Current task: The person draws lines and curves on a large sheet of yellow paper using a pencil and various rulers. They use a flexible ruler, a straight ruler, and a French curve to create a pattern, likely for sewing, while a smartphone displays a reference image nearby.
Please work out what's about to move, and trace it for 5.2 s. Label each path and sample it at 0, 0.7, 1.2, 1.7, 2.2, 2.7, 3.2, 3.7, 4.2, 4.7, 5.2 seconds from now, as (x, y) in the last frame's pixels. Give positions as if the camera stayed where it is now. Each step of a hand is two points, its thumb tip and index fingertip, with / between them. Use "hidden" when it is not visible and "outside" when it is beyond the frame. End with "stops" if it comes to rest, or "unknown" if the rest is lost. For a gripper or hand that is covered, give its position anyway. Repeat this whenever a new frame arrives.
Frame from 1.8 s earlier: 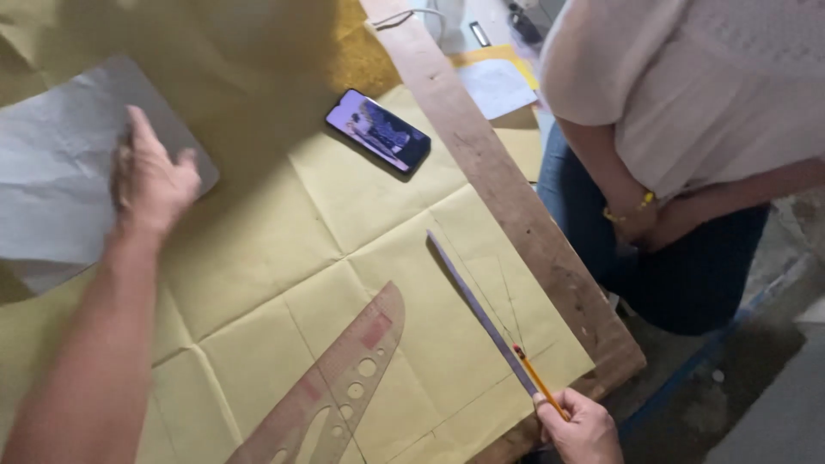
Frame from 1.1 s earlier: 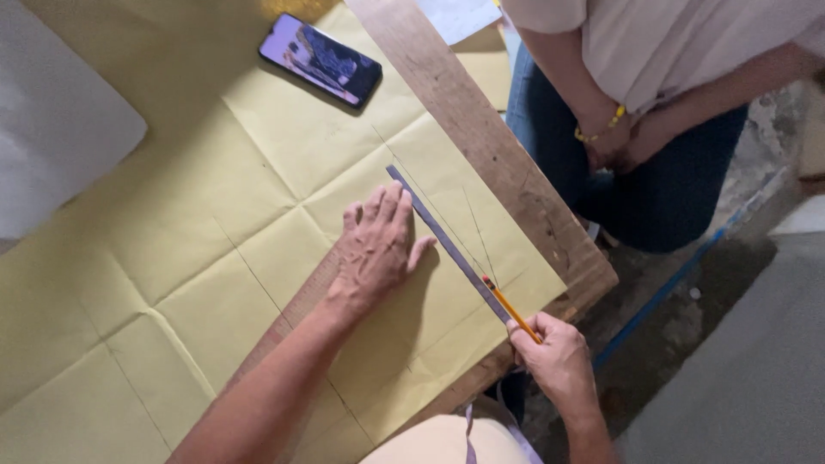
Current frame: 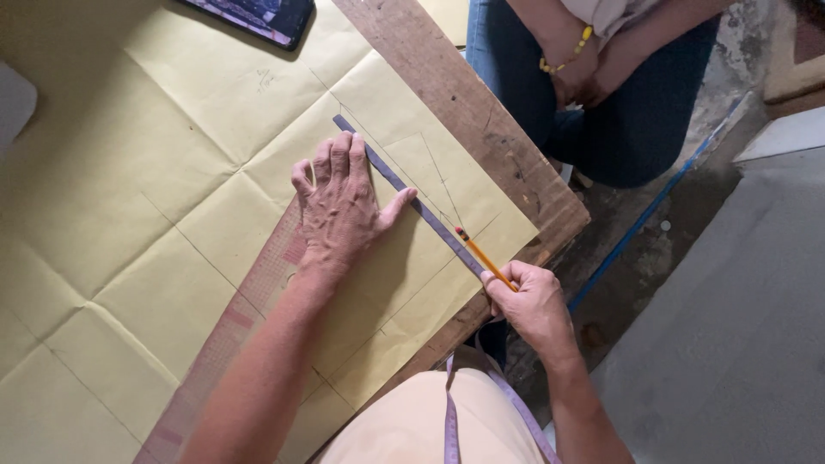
yellow pencil: (487, 260) (492, 255) (491, 256) (512, 253) (479, 113) (389, 60) (416, 114) (512, 274) (507, 288) (490, 283) (490, 283)
left hand: (410, 192)/(360, 137) (409, 193)/(359, 137) (411, 193)/(358, 139) (414, 196)/(355, 138) (412, 193)/(356, 139) (394, 204)/(357, 144) (415, 196)/(355, 136) stops
right hand: (484, 281)/(487, 298) (486, 273)/(492, 296) (486, 275)/(491, 299) (501, 277)/(506, 285) (417, 106)/(404, 113) (346, 80)/(349, 97) (357, 89)/(353, 93) (490, 239)/(492, 233) (491, 267)/(503, 263) (482, 270)/(499, 263) (482, 272)/(498, 263)

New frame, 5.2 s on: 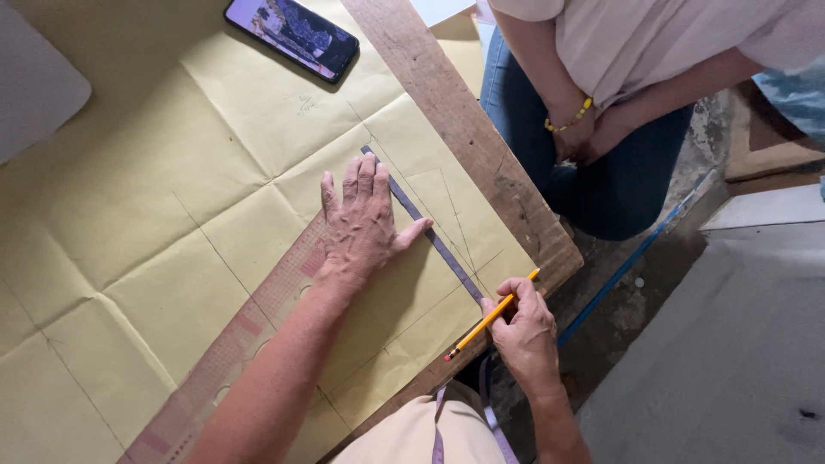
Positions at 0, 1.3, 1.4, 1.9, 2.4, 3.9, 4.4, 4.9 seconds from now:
yellow pencil: (492, 314) (541, 275) (495, 303) (492, 317) stops
right hand: (486, 303)/(502, 297) (469, 280)/(480, 269) (477, 291)/(489, 281) (486, 306)/(501, 300) stops

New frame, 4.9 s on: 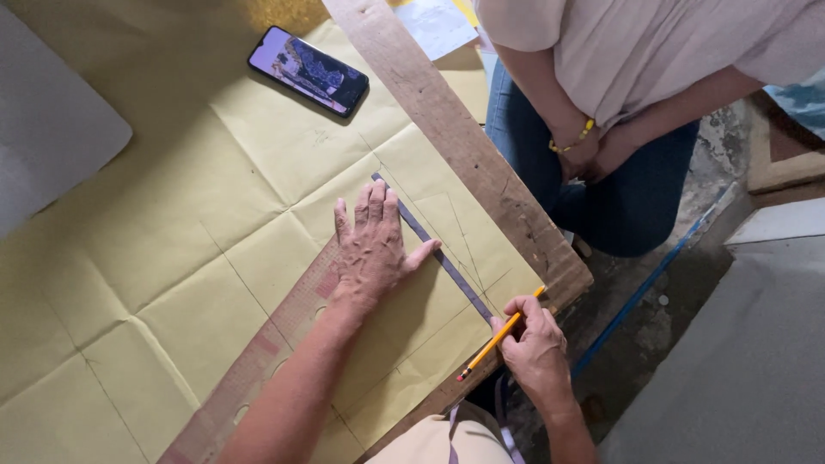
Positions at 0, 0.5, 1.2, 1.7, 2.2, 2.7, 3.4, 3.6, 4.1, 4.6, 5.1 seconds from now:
yellow pencil: (500, 334) (501, 334) (501, 334) (502, 335) (500, 332) (504, 336) (598, 267) (528, 226) (454, 190) (460, 198) (458, 201)
purple measuring tape: (436, 250) (436, 249) (435, 251) (436, 252) (437, 251) (433, 247) (415, 246) (411, 241) (411, 235) (410, 231) (408, 227)
left hand: (439, 243)/(392, 192) (439, 243)/(391, 192) (438, 244)/(391, 192) (438, 244)/(391, 193) (439, 243)/(390, 193) (398, 222)/(407, 231) (411, 257)/(403, 220) stops
right hand: (493, 322)/(509, 316) (493, 322)/(508, 316) (494, 322)/(508, 315) (493, 322)/(508, 316) (488, 327)/(504, 311) (505, 321)/(498, 305) (550, 244)/(530, 238) (473, 200)/(470, 196) (413, 176)/(409, 182) (420, 180)/(415, 184) (417, 186)/(412, 189)

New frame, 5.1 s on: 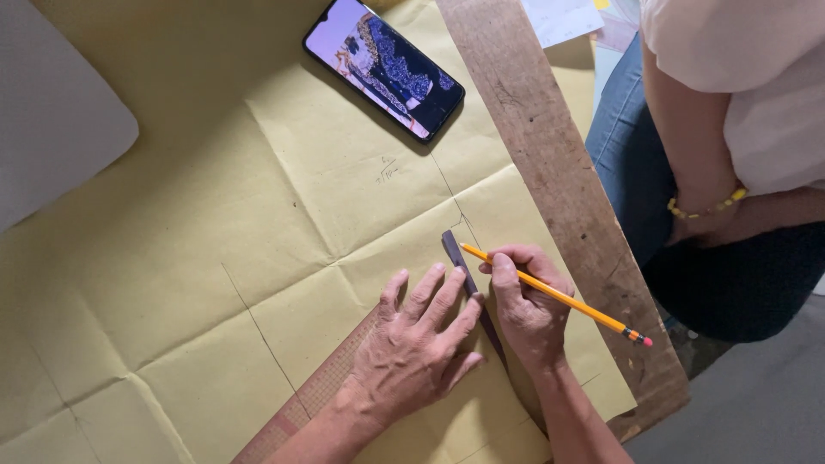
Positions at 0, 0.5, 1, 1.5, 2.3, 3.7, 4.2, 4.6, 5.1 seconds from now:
yellow pencil: (557, 294) (555, 294) (550, 291) (570, 373) (520, 433) hidden hidden hidden (605, 425)
purple measuring tape: (485, 317) (485, 315) (485, 317) (484, 323) (478, 295) (422, 335) (429, 337) (429, 339) (420, 329)
left hand: (484, 353)/(478, 298) (481, 348)/(478, 297) (477, 350)/(476, 296) (483, 347)/(477, 297) (469, 310)/(480, 300) (423, 245)/(430, 256) (423, 242)/(428, 250) (425, 240)/(428, 250) (415, 239)/(427, 252)
right hand: (502, 257)/(493, 256) (501, 255)/(492, 254) (496, 254)/(488, 256) (541, 332)/(534, 314) (483, 410)/(492, 399) outside unknown

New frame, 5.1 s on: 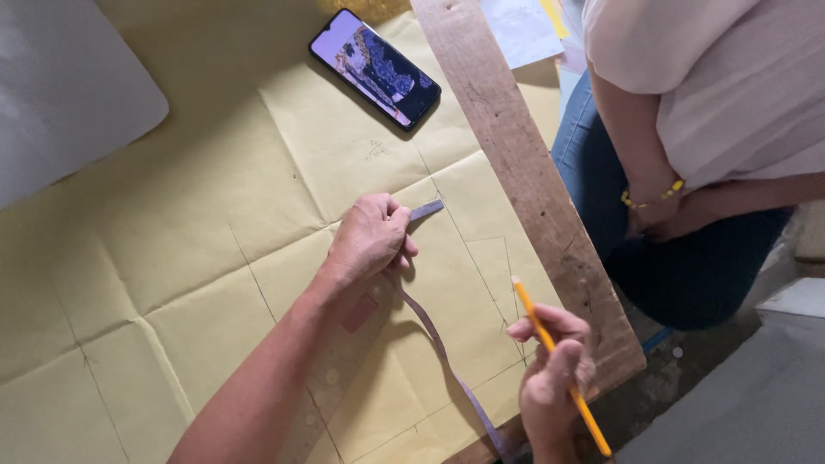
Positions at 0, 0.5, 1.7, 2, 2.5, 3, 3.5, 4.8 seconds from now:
yellow pencil: (561, 366) (543, 352) (544, 347) (542, 343) (541, 345) (544, 358) (539, 358) (526, 333)
purple measuring tape: (405, 294) (411, 284) (359, 351) (335, 369) (340, 368) (350, 340) (387, 313) (409, 283)
left hand: (402, 215)/(412, 226) (407, 209)/(413, 225) (335, 290)/(338, 309) (315, 312)/(315, 333) (311, 319)/(312, 339) (355, 279)/(353, 296) (395, 250)/(398, 265) (412, 222)/(417, 234)
right hand: (573, 346)/(540, 313) (554, 330)/(520, 308) (565, 338)/(533, 316) (562, 335)/(531, 314) (559, 331)/(529, 313) (541, 322)/(526, 313) (530, 327)/(523, 317) (501, 294)/(498, 289)

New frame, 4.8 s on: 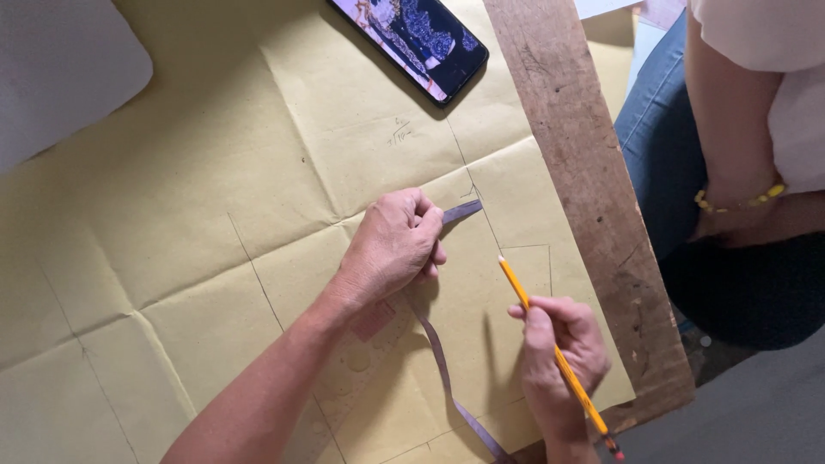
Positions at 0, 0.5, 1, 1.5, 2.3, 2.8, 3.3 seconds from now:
yellow pencil: (561, 358) (530, 300) (525, 301) (520, 294) (566, 443) outside outside
purple measuring tape: (427, 326) (418, 315) (425, 317) (421, 327) outside hidden hidden
translucent pink French curve ruler: (339, 384) (339, 384) (339, 384) (339, 384) (339, 384) (252, 421) (347, 449)
left hand: (435, 214)/(440, 230) (435, 212)/(441, 230) (433, 204)/(442, 221) (410, 201)/(417, 216) (292, 275)/(294, 263) (339, 387)/(276, 334) outside/(491, 448)
right hand: (535, 309)/(532, 302) (500, 255)/(498, 250) (495, 257)/(494, 253) (490, 252)/(487, 249) (565, 445)/(566, 432) outside/(621, 452) outside/(569, 430)

